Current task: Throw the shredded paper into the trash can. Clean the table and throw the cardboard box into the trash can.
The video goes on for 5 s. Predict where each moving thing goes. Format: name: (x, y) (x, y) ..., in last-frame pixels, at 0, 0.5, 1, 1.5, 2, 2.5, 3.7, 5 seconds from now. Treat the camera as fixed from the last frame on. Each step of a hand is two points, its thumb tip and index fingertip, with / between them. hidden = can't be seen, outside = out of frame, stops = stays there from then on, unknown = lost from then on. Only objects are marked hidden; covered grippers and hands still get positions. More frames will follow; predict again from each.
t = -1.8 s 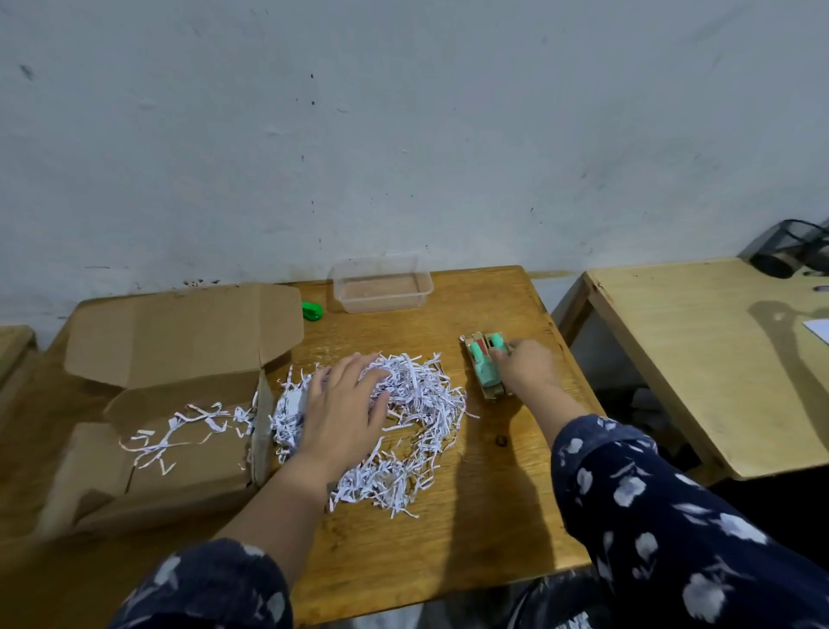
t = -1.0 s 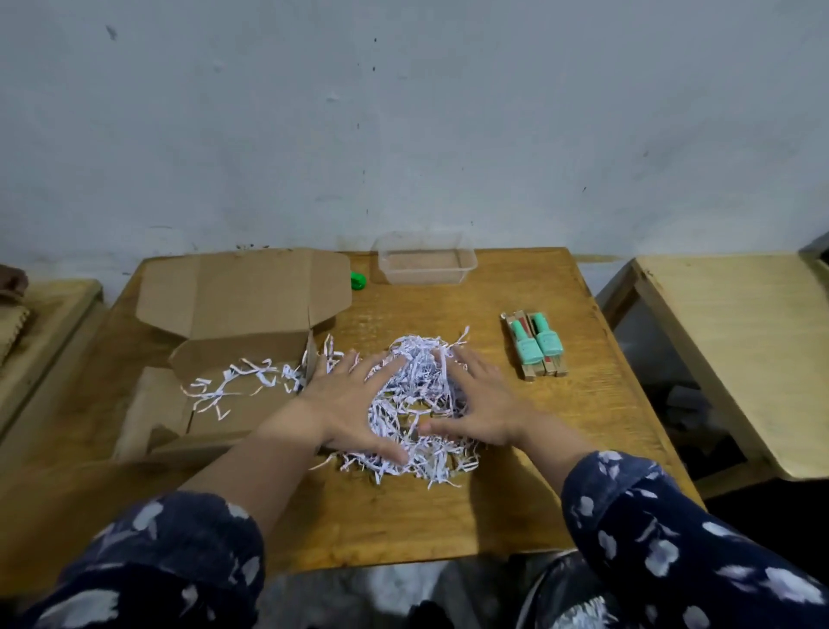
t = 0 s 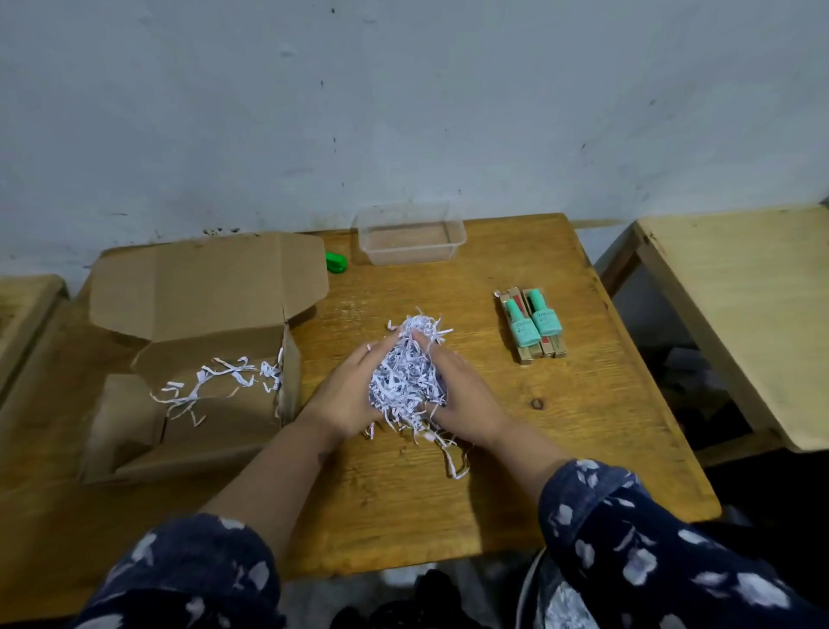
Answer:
pile of white shredded paper: (408, 379) (493, 421) outside outside outside outside stops
left hand: (383, 409)/(400, 324) (475, 454)/(490, 354) outside/(799, 578) outside outside/(592, 626) outside/(689, 614) (397, 480)/(379, 420) (529, 484)/(525, 427)
right hand: (414, 407)/(414, 323) (500, 443)/(511, 365) outside/(818, 620) outside outside outside (537, 461)/(542, 430) (662, 558)/(649, 538)

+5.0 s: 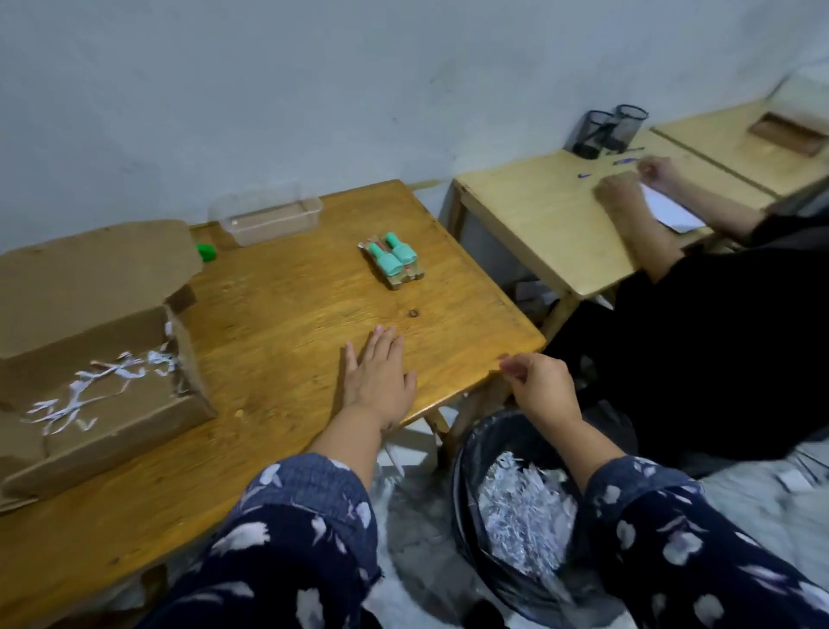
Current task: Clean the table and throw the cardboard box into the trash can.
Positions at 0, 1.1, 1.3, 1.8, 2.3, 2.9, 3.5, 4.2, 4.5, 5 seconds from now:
brown cardboard box: (93, 363) (93, 363) (93, 363) (93, 363) (93, 363) (138, 352) (180, 346) (465, 288) (589, 348) (557, 482)
left hand: (414, 363)/(401, 327) (432, 357)/(417, 325) (434, 356)/(417, 324) (435, 354)/(420, 321) (253, 365)/(253, 346) outside outside/(1, 346) (417, 293)/(420, 265) (573, 349)/(576, 323) (540, 458)/(550, 437)
right hand: (511, 375)/(501, 368) (602, 439)/(582, 424) (586, 435)/(579, 420) (553, 384)/(540, 380) (389, 312)/(373, 317) (159, 329)/(164, 306) (174, 321)/(167, 295) (547, 301)/(542, 269) (698, 372)/(699, 341) (629, 500)/(629, 478)

